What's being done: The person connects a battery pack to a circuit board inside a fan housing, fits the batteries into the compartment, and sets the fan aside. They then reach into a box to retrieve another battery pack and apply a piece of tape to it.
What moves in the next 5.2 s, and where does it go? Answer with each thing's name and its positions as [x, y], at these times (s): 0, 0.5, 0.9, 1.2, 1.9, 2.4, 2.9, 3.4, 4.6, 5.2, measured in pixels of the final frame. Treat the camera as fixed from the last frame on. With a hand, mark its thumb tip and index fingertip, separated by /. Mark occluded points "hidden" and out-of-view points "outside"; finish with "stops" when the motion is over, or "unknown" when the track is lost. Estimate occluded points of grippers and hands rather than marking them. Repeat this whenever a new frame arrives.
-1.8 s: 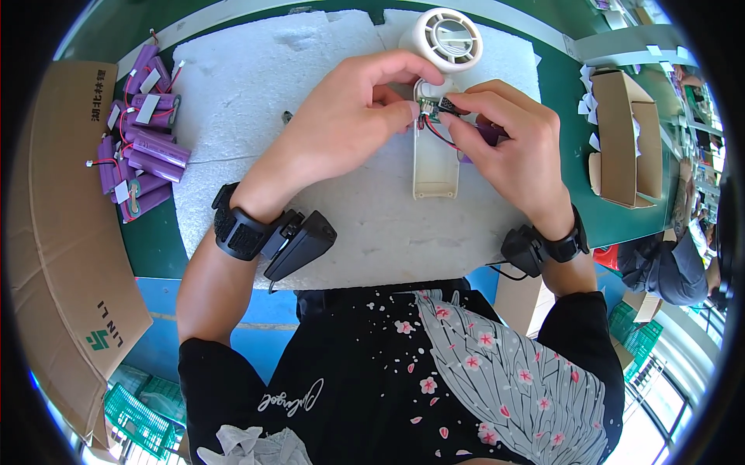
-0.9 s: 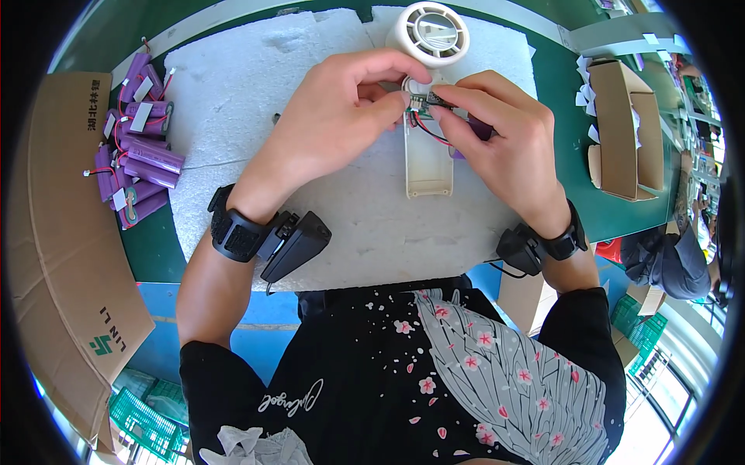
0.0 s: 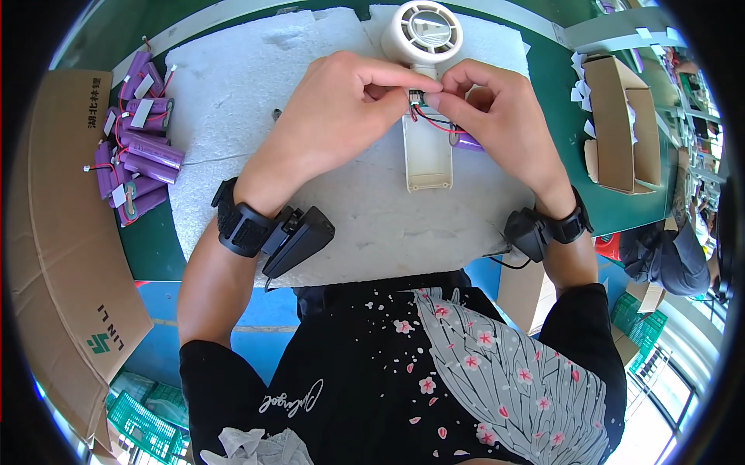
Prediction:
white handheld fan housing: [426, 99] [399, 71] [396, 71] [397, 69] [394, 68] [391, 70] [394, 69] [405, 73] stops
purple battery pack with wires: [473, 135] [467, 105] [456, 104] [457, 103] [457, 104] [459, 105] [461, 99] [479, 136] [424, 140] [423, 132]
left hand: [392, 97]/[423, 91] [377, 76]/[407, 60] [380, 88]/[406, 62] [374, 89]/[400, 61] [378, 88]/[403, 64] [381, 88]/[406, 63] [385, 90]/[408, 67] [395, 97]/[409, 71] [394, 95]/[414, 72] [393, 93]/[416, 72]
right hand: [435, 102]/[448, 100] [449, 101]/[446, 69] [471, 112]/[474, 101] [471, 116]/[472, 105] [471, 116]/[471, 108] [481, 102]/[485, 92] [450, 115]/[436, 64] [489, 159]/[433, 79] [435, 181]/[421, 106] [444, 178]/[436, 137]

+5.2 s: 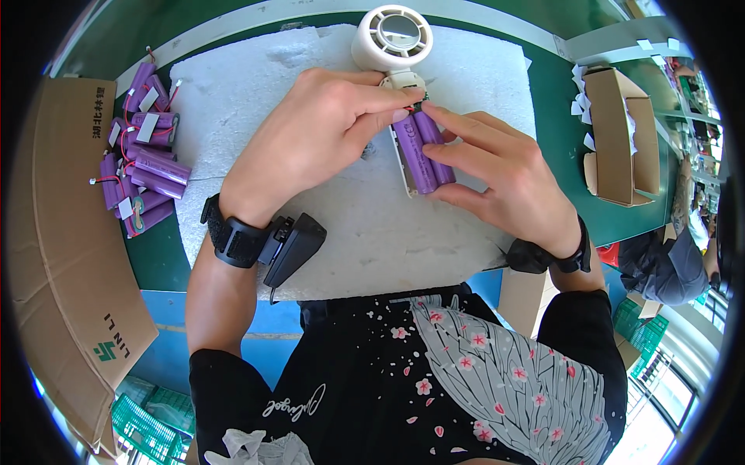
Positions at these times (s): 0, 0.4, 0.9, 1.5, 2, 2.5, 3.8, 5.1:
white handheld fan housing: [407, 100] [402, 99] [406, 101] [399, 86] outside stops
purple battery pack with wires: [424, 151] [419, 149] [421, 147] [427, 129] outside stops
purple battery pack with wires: [153, 128] [153, 128] [153, 128] [153, 128] [153, 128] hidden [397, 155] [381, 90]
left hand: [395, 113]/[418, 91] [403, 133]/[414, 91] [406, 142]/[413, 93] [410, 111]/[412, 59] [215, 40]/[191, 18] [195, 45]/[187, 47] [406, 125]/[438, 106] [378, 58]/[393, 73]
right hand: [444, 195]/[437, 156] [435, 189]/[433, 146] [429, 184]/[412, 115] [435, 154]/[420, 89] [436, 75]/[432, 50] [439, 73]/[435, 56] [391, 170]/[378, 92] [402, 126]/[401, 55]

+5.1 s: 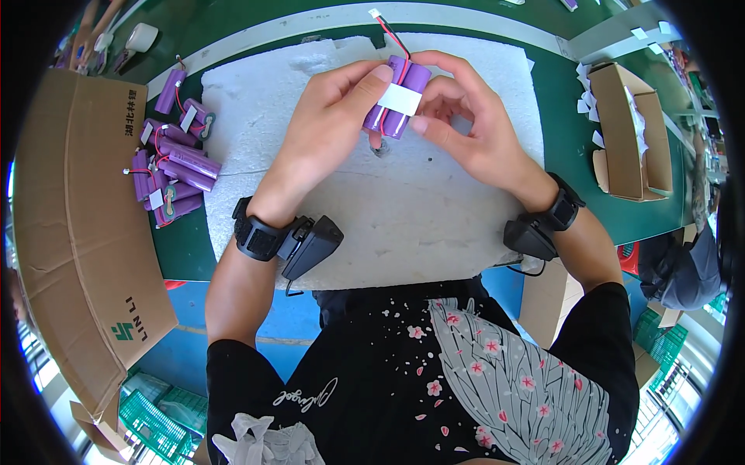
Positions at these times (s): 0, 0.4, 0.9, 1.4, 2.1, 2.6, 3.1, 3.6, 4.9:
purple battery pack with wires: [397, 98] [395, 99] [398, 100] [396, 101] [397, 100] [396, 100] [399, 100] [399, 101] [409, 88]
right hand: [414, 127]/[410, 63] [413, 127]/[407, 65] [413, 129]/[409, 66] [414, 129]/[410, 65] [415, 128]/[409, 65] [415, 127]/[409, 66] [413, 124]/[408, 67] [414, 123]/[409, 66] [425, 105]/[426, 120]

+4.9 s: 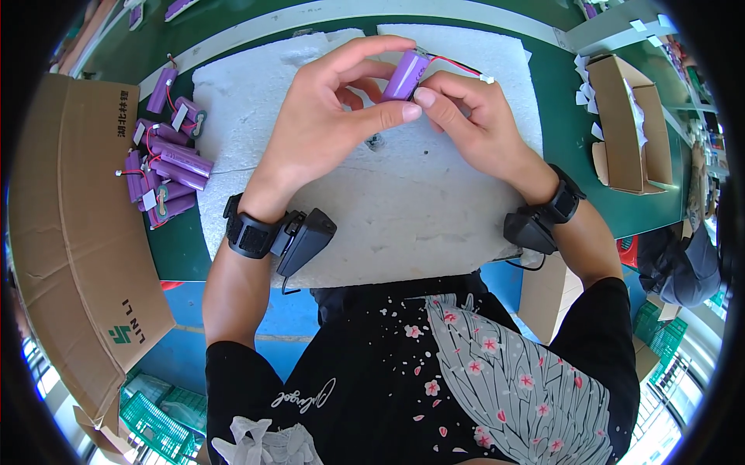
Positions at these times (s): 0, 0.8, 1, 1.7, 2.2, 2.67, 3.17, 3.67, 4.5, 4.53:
left hand: [419, 114]/[412, 49] [422, 125]/[421, 64] [421, 122]/[421, 60] stops

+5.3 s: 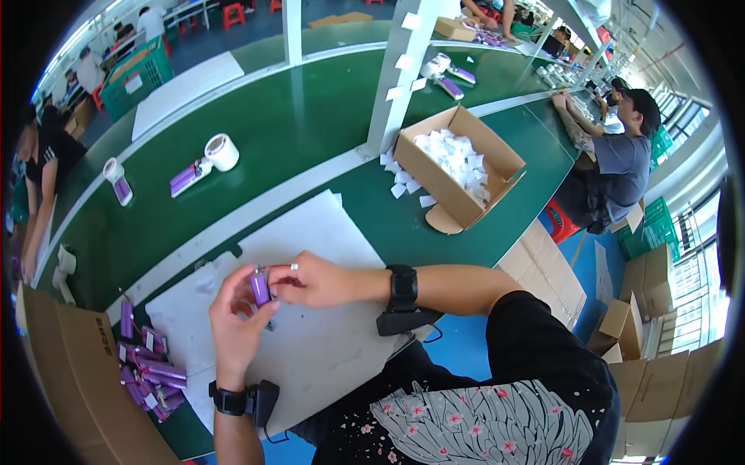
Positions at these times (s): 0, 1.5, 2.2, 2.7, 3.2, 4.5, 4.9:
purple battery pack with wires: [261, 287] [243, 233] [229, 229] [227, 234] [230, 240] stops
left hand: [275, 304]/[253, 266] [261, 242]/[241, 212] [243, 234]/[222, 209] stops
right hand: [279, 291]/[276, 292] [256, 232]/[260, 238] [242, 215]/[243, 221] [235, 218]/[235, 224] [239, 223]/[233, 225] [235, 216]/[233, 224] [234, 216]/[233, 223]

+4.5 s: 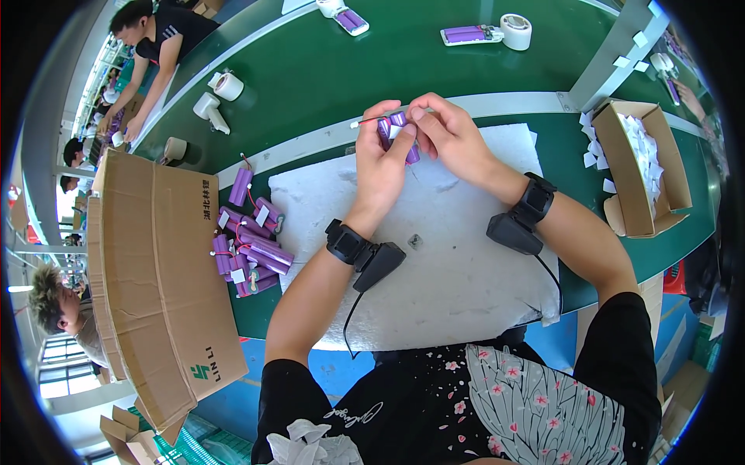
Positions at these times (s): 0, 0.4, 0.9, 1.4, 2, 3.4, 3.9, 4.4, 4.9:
left hand: [410, 123]/[398, 103] [414, 128]/[398, 99] [413, 128]/[395, 95] [407, 129]/[388, 94] [409, 138]/[393, 95] [407, 124]/[395, 96] [401, 124]/[393, 98] [404, 126]/[398, 98] [409, 129]/[401, 99]
right hand: [413, 111]/[406, 118] [412, 111]/[406, 118] [412, 116]/[409, 115] [410, 120]/[408, 116] [407, 123]/[408, 117] [410, 125]/[406, 116] stops

